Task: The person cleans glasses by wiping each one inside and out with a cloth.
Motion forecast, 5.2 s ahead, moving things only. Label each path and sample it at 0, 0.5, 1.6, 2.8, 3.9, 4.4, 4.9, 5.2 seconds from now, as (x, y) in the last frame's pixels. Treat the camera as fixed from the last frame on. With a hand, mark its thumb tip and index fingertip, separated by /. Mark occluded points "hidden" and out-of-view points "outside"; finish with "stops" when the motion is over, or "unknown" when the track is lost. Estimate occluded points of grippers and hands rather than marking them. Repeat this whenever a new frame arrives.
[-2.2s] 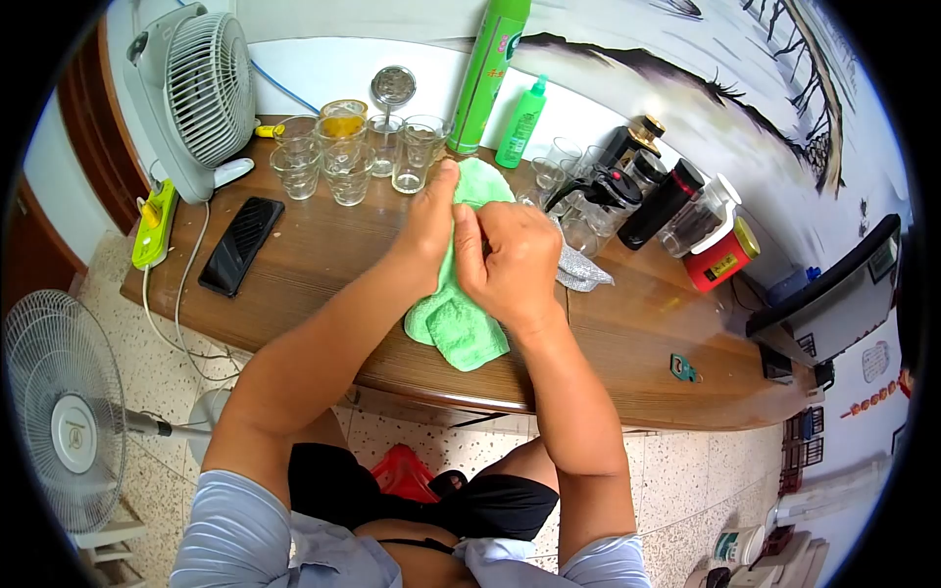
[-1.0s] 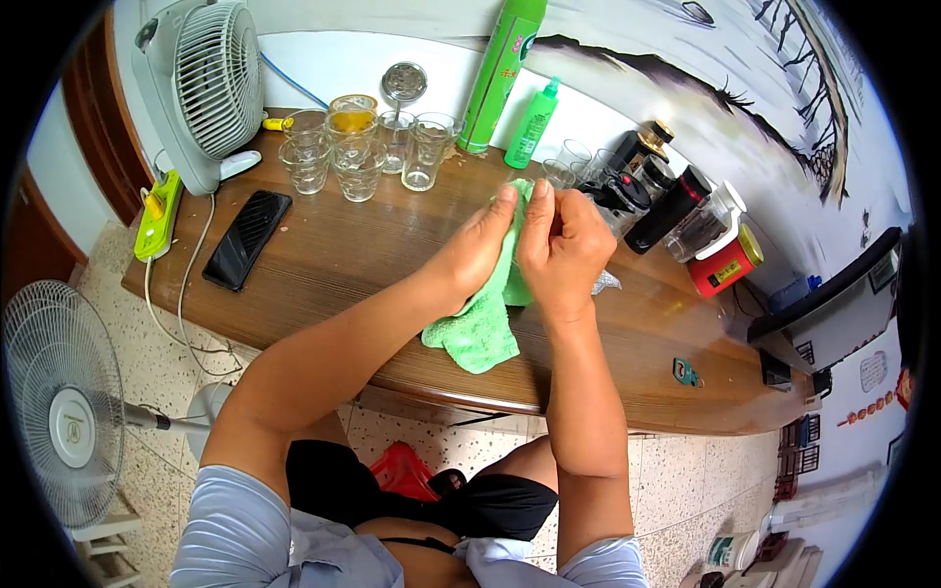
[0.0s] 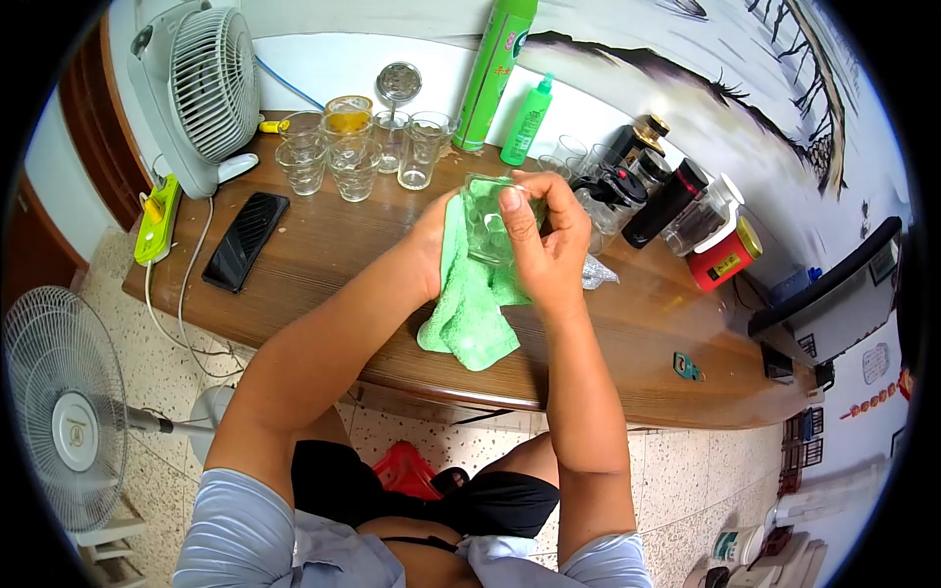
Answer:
green cloth: (468, 298) (467, 294) (480, 301) (489, 314) (469, 315) (497, 320) (471, 308) (489, 314)
left hand: (487, 181)/(521, 193) (462, 166)/(486, 189) (485, 181)/(507, 191) (499, 171)/(529, 197) (466, 170)/(480, 184) (510, 183)/(535, 204) (471, 177)/(498, 198) (505, 185)/(535, 211)
right hand: (500, 194)/(515, 200) (471, 201)/(498, 238) (511, 182)/(517, 217) (538, 188)/(543, 218) (497, 203)/(500, 230) (547, 186)/(546, 215) (505, 200)/(509, 228) (536, 185)/(539, 212)

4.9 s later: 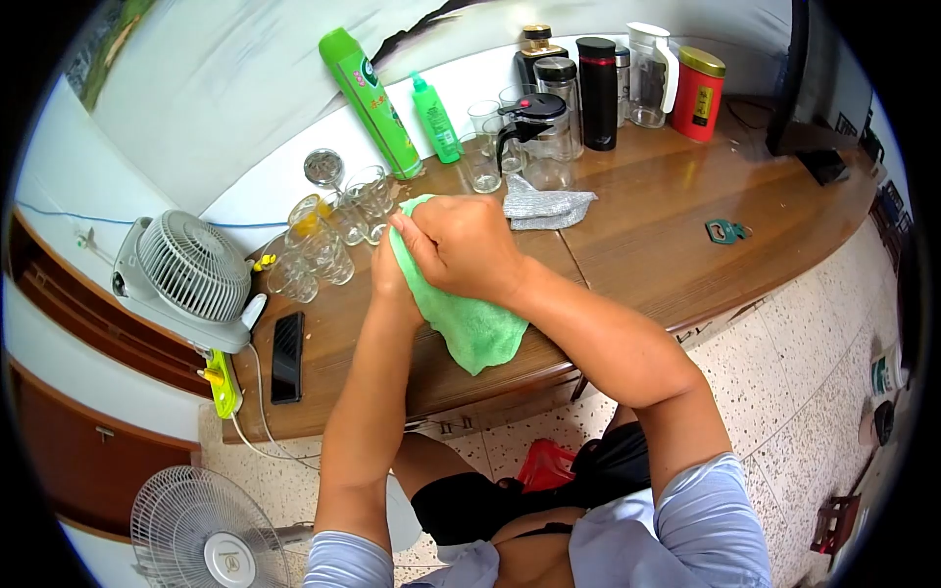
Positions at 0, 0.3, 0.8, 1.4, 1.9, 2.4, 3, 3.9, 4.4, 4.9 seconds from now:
left hand: (393, 213)/(427, 210) (412, 202)/(458, 200) (396, 203)/(434, 199) (389, 209)/(425, 206) (391, 208)/(430, 209) (384, 204)/(422, 195) (395, 205)/(414, 184) (389, 203)/(417, 190) (404, 197)/(446, 196) (397, 202)/(439, 203)
right hand: (399, 224)/(428, 238) (413, 193)/(441, 207) (392, 226)/(413, 223) (402, 209)/(434, 217) (399, 213)/(430, 226) (394, 226)/(425, 241) (405, 205)/(435, 227) (400, 214)/(430, 236) (412, 195)/(440, 209) (397, 213)/(421, 220)

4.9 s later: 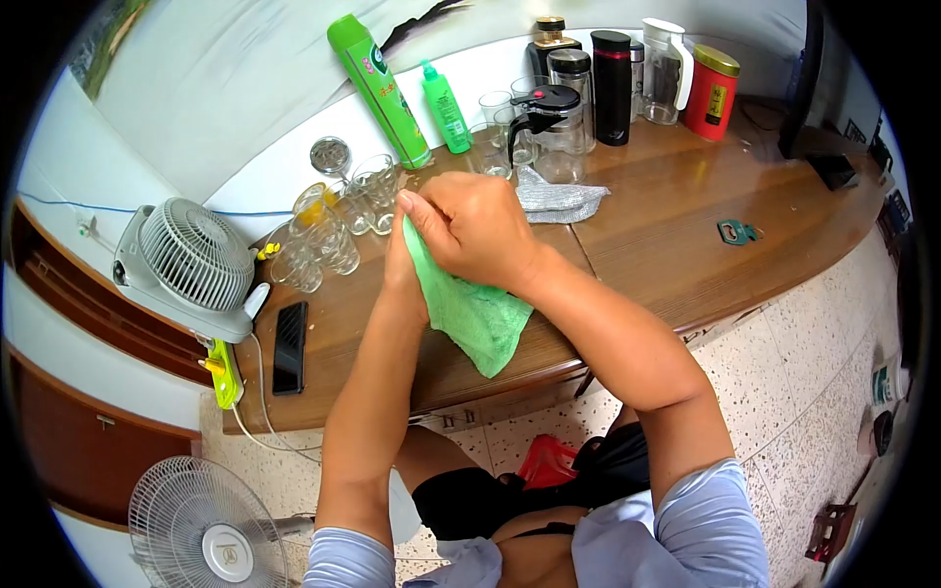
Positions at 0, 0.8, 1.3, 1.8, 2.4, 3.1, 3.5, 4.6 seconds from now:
left hand: (406, 191)/(449, 193) (415, 196)/(442, 188) (417, 191)/(460, 188) (392, 199)/(420, 202) (401, 191)/(424, 176) (424, 194)/(453, 182) (399, 192)/(447, 184) (383, 195)/(429, 185)
right hand: (407, 202)/(431, 210) (422, 186)/(448, 207) (428, 168)/(456, 194) (401, 222)/(432, 238) (408, 206)/(439, 227) (428, 177)/(454, 201) (405, 209)/(434, 226) (403, 212)/(438, 222)

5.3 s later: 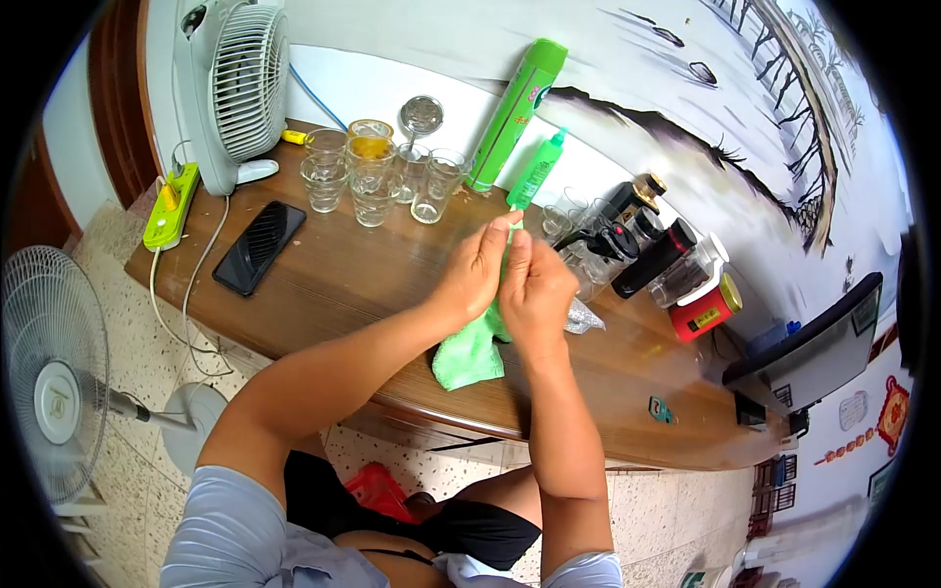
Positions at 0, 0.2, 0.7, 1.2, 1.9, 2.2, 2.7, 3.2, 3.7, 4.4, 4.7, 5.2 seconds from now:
green cloth: (472, 345) (471, 322) (473, 341) (467, 340) (468, 329) (478, 331) (481, 336) (472, 332) (472, 331) (479, 321) (474, 316) (476, 325)
left hand: (500, 220)/(515, 217) (484, 205)/(514, 218) (495, 227)/(510, 236) (489, 227)/(505, 239) (490, 218)/(520, 230) (503, 237)/(531, 249) (530, 261)/(532, 231) (502, 224)/(524, 238) (498, 229)/(519, 256) (492, 228)/(518, 256) (491, 211)/(522, 233) (503, 209)/(522, 233)
right hand: (513, 234)/(520, 269) (491, 250)/(503, 283) (521, 233)/(524, 267) (520, 241)/(522, 274) (498, 246)/(506, 279) (542, 228)/(540, 262) (570, 225)/(552, 261) (530, 234)/(516, 256) (522, 239)/(528, 270) (533, 245)/(538, 276) (520, 239)/(523, 263) (529, 240)/(523, 260)

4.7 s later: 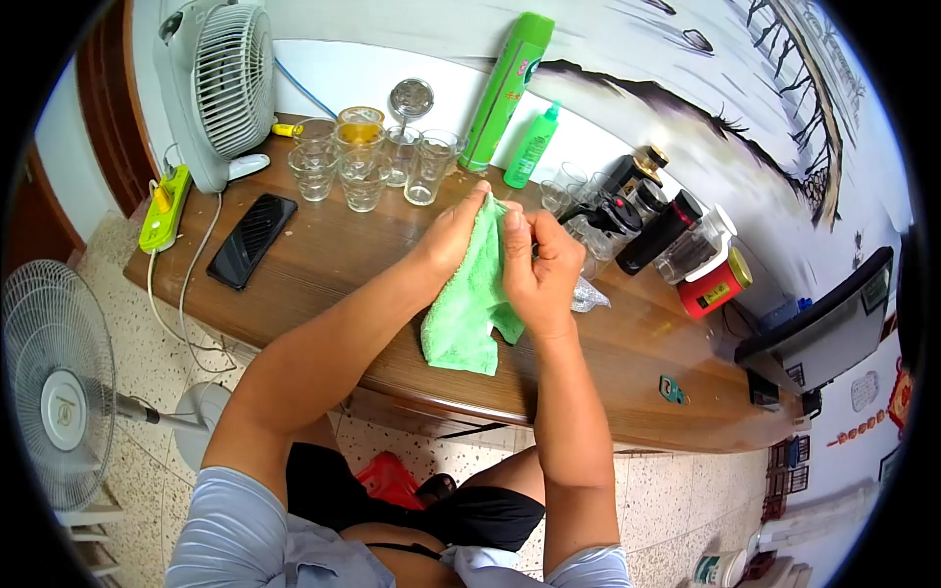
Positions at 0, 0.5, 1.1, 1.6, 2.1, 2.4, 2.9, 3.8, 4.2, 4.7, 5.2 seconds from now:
green cloth: (470, 297) (472, 306) (463, 311) (481, 301) (464, 320) (461, 315) (469, 305) (465, 284) (459, 293) stops
clear glass cup: (507, 229) hidden hidden (519, 224) (507, 221) (523, 217) (529, 221) (505, 209) (496, 229) (508, 241) (488, 231)
left hand: (481, 187)/(517, 209) (492, 183)/(516, 208) (477, 186)/(493, 212) (508, 191)/(532, 232) (508, 257)/(496, 196) (527, 281)/(527, 235) (529, 235)/(498, 172) (454, 178)/(484, 180) (476, 167)/(493, 161) (482, 182)/(518, 210) (465, 184)/(498, 190)
right hand: (509, 212)/(515, 238) (520, 213)/(516, 235) (502, 213)/(506, 236) (551, 214)/(530, 236) (515, 204)/(514, 230) (546, 200)/(527, 223) (573, 194)/(546, 219) (495, 219)/(503, 226) (474, 231)/(483, 241) (491, 224)/(509, 244) (469, 240)/(501, 183)

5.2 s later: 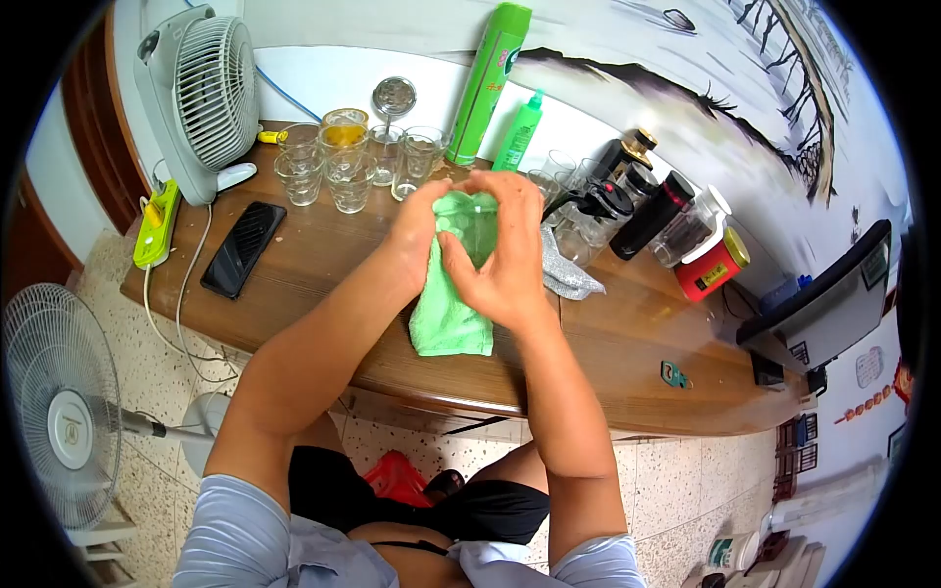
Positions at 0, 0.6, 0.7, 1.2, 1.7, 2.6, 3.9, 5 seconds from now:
green cloth: (450, 291) (460, 277) (463, 274) (482, 294) (491, 292) (487, 291) (499, 281) (483, 280)
clear glass cup: (473, 223) (484, 203) (496, 203) (499, 218) (515, 224) (515, 206) (525, 214) (535, 210)
left hand: (449, 178)/(482, 182) (466, 166)/(487, 169) (478, 176)/(488, 180) (501, 192)/(516, 211) (510, 222)/(516, 232) (520, 243)/(533, 218) (514, 228)/(520, 202) (497, 214)/(493, 201)
right hand: (454, 234)/(481, 175) (465, 230)/(520, 176) (476, 227)/(530, 179) (494, 227)/(510, 177) (504, 239)/(501, 197) (540, 183)/(503, 208) (535, 196)/(547, 181) (580, 184)/(550, 206)

